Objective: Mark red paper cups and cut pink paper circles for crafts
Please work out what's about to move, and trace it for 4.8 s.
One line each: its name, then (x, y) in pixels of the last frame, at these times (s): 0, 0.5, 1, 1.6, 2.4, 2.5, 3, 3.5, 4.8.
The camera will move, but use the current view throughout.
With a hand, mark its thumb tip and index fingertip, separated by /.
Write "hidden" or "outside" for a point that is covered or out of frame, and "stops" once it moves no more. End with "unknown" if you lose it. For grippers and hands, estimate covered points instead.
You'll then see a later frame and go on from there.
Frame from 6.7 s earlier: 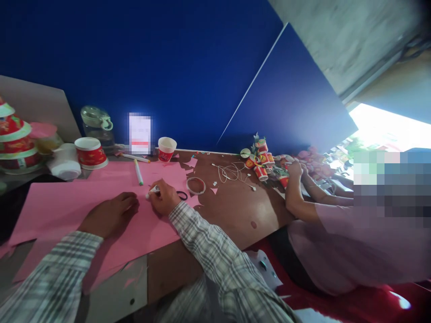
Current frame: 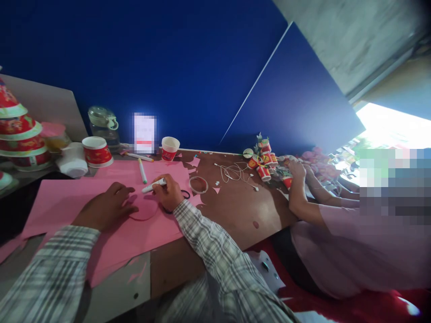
white marker pen: (154, 186) (151, 191) (151, 190) (151, 190) (152, 190) (150, 192) (156, 187) (152, 191) (154, 195)
right hand: (155, 185)/(155, 181) (147, 195)/(147, 189) (147, 194)/(147, 188) (147, 193)/(149, 188) (150, 190)/(153, 184) (147, 193)/(150, 187) (152, 190)/(155, 185) (150, 192)/(153, 188) (151, 196)/(153, 191)

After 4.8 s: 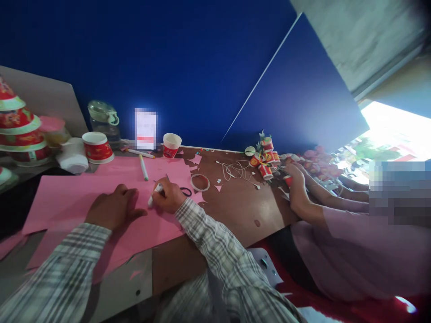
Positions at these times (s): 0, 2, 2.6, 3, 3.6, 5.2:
white marker pen: (156, 192) (155, 188) (155, 190) (157, 188) (157, 189) (162, 183)
right hand: (153, 192)/(154, 188) (151, 192)/(152, 187) (153, 191)/(155, 186) (154, 187)/(157, 183) (154, 189)/(157, 185) (163, 181)/(164, 180)

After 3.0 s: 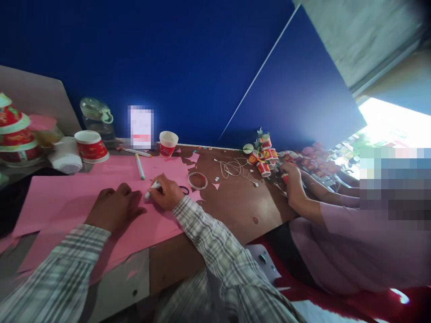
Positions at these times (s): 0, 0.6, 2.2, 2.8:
left hand: (143, 212)/(136, 199) (143, 211)/(137, 199) (134, 204)/(141, 197) (145, 211)/(136, 200)
right hand: (151, 187)/(153, 183) (150, 189)/(153, 185) (160, 180)/(160, 179) (151, 188)/(152, 183)

